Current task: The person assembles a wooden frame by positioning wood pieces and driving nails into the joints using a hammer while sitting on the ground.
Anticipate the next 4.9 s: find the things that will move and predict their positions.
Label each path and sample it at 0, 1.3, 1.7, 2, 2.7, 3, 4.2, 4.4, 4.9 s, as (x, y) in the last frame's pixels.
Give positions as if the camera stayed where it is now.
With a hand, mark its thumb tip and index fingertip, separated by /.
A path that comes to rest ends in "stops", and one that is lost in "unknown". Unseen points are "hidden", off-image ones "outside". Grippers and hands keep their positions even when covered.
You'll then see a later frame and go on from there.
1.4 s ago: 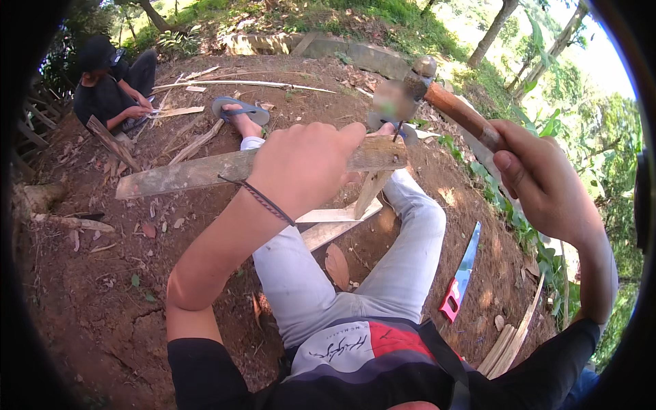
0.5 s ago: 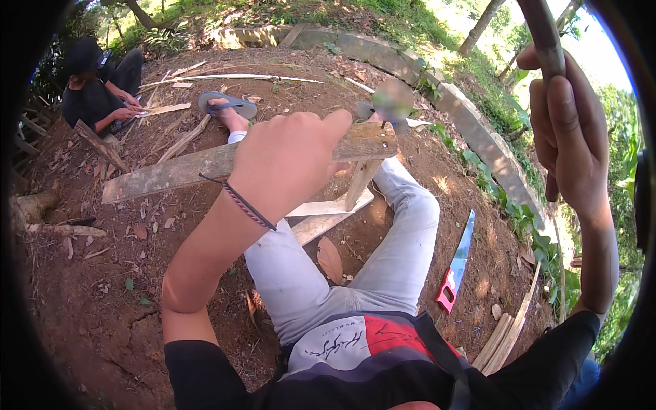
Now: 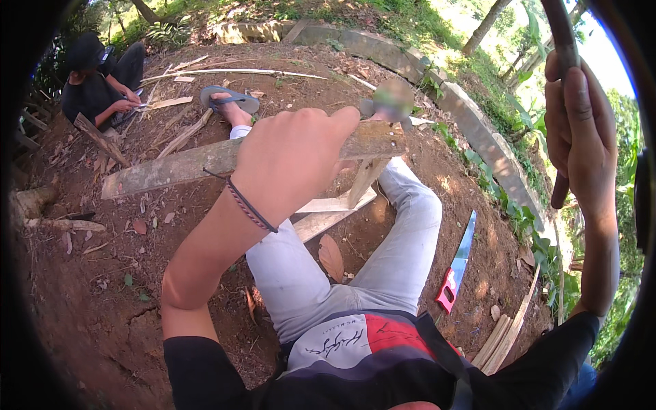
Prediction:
hammer with wooden handle: (565, 46) (554, 58) (507, 68) (568, 56) (450, 118) (482, 80) (548, 153) (466, 66) (445, 103)
U-shaped wooden frame: (230, 158) (228, 161) (232, 155) (230, 155) (233, 152) (230, 156) (229, 148) (229, 148) (236, 140)
left hand: (345, 166)/(330, 135) (326, 153)/(322, 133) (324, 152)/(327, 127) (324, 155)/(325, 130) (324, 152)/(327, 130) (324, 151)/(323, 125) (326, 148)/(319, 121) (323, 147)/(317, 121) (326, 142)/(322, 116)
right hand: (547, 83)/(530, 96) (543, 86)/(534, 122) (525, 114)/(529, 140) (567, 93)/(553, 125) (496, 125)/(508, 146) (502, 130)/(502, 144) (551, 106)/(537, 138) (513, 86)/(515, 118) (483, 128)/(498, 137)

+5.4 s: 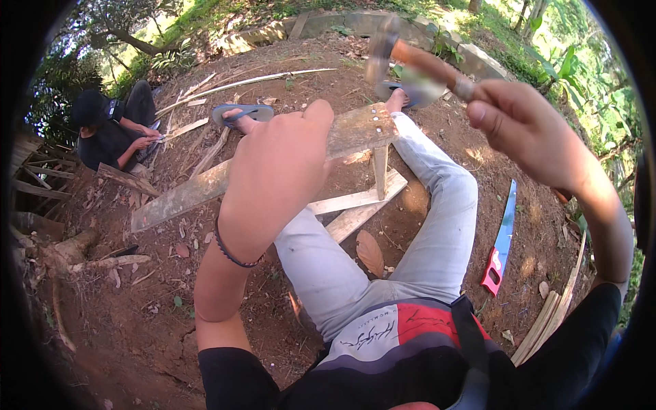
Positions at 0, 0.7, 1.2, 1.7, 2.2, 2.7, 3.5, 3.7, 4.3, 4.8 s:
hammer with wooden handle: (433, 68) (469, 155) (481, 139) (480, 229) hidden hidden hidden hidden hidden hidden
U-shaped wooden frame: (220, 179) (257, 107) (186, 100) (206, 149) (291, 141) (313, 164) (302, 139) (303, 138) (299, 147) (300, 145)
left hand: (327, 159)/(312, 130) (123, 227)/(82, 185) (113, 258)/(118, 242) (167, 266)/(164, 255) (207, 265)/(215, 260) (232, 261)/(224, 238) (273, 245)/(270, 242) (274, 243)/(271, 243) (270, 255)/(272, 254) (270, 250)/(273, 249)
right hand: (466, 109)/(489, 126) (459, 145)/(451, 141) (475, 122)/(467, 118) (474, 239)/(480, 232) (410, 143)/(417, 114) (414, 153)/(416, 150) (412, 147)/(410, 145) (412, 145)/(412, 144) (403, 142)/(402, 141) (407, 142)/(405, 141)

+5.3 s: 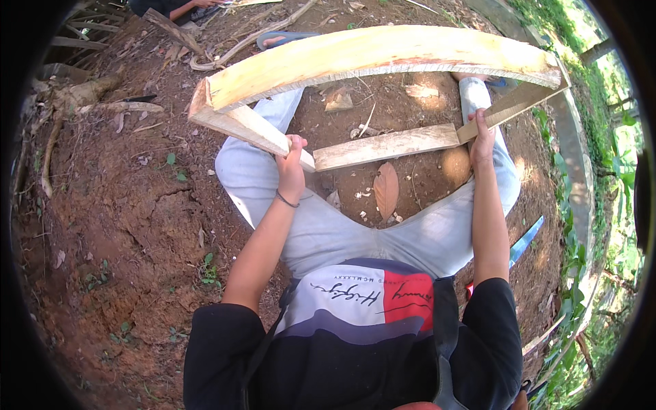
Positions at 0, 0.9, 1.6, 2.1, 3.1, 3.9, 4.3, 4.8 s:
U-shaped wooden frame: (379, 50) (374, 43) (377, 40) (375, 35) (343, 6) outside outside outside
left hand: (293, 138)/(298, 139) (294, 136)/(299, 137) (293, 134)/(298, 135) (293, 131)/(298, 133) (283, 127)/(288, 128) (286, 119)/(286, 123) (284, 108)/(283, 108) (286, 108)/(285, 110)
right hand: (479, 111)/(479, 110) (469, 120)/(471, 117) (468, 122)/(471, 119) (468, 121)/(472, 119) (454, 125)/(465, 115) (503, 232)/(513, 224) (466, 379)/(462, 393) (466, 377)/(462, 390)

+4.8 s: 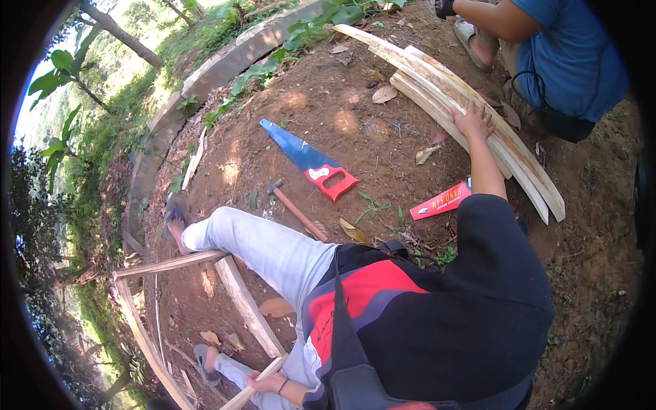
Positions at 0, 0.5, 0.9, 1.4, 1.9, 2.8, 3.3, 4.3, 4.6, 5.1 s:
U-shaped wooden frame: (141, 341) (150, 350) (161, 354) (137, 365) (138, 346) (122, 345) (138, 337) (137, 332) (139, 336) (136, 339)
short thick wooden beam: (247, 307) (247, 307) (247, 307) (253, 305) (254, 313) (160, 282) (180, 267) (195, 277) (195, 279) (200, 287)
left hand: (245, 378)/(248, 377) (247, 379)/(251, 378) (255, 377)/(257, 376) (182, 369)/(180, 372) (108, 354)/(112, 353) (122, 370)/(122, 367) (132, 358)/(130, 353) (134, 359)/(132, 355) (133, 359)/(132, 356) (133, 356)/(124, 366)
right hand: (454, 110)/(473, 101) (461, 117)/(469, 112) (308, 187)/(297, 168) (262, 322)/(254, 328) (268, 325)/(255, 331) (182, 330)/(155, 299) (190, 310)/(162, 275) (204, 308)/(181, 279) (204, 307)/(182, 281) (208, 312)/(185, 288)

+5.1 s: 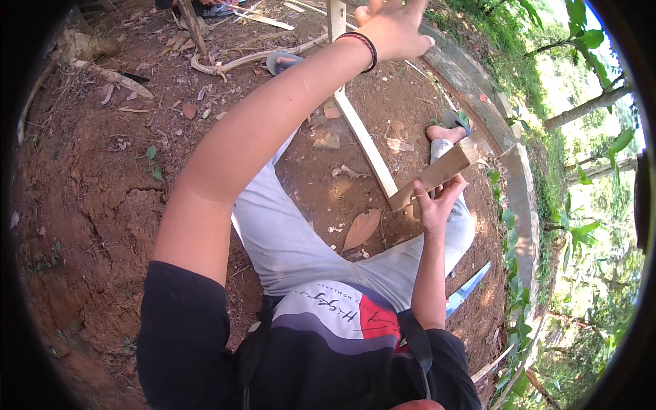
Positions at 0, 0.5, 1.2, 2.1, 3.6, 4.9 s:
U-shaped wooden frame: (446, 67) (453, 95) (430, 57) (423, 61) (410, 41) (450, 35)
left hand: (422, 32)/(416, 3) (504, 89)/(485, 83) (495, 103)/(472, 99) (482, 112)/(466, 110) (491, 115)/(479, 116) (239, 189)/(263, 104)
right hand: (415, 181)/(448, 168) (416, 183)/(447, 169) (418, 186)/(452, 171) (409, 187)/(446, 171) (473, 149)/(505, 134) (506, 152)/(530, 151)

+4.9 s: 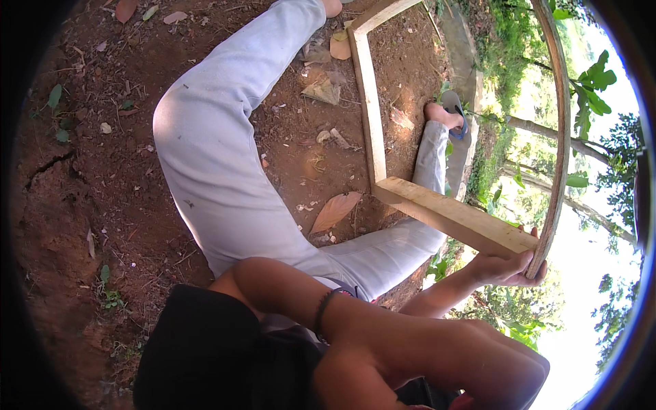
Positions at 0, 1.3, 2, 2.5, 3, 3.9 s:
U-shaped wooden frame: (562, 102) (561, 145) (550, 175) (548, 158) stops
short thick wooden beam: (456, 219) (472, 221) (480, 228) (473, 223) stops
left hand: outside/(522, 405) (467, 243)/(492, 213) (463, 240)/(490, 217) (460, 240)/(489, 214) stops
right hand: (533, 251)/(545, 258) (539, 277)/(547, 254) (535, 271)/(545, 254) (531, 268)/(541, 255) stops

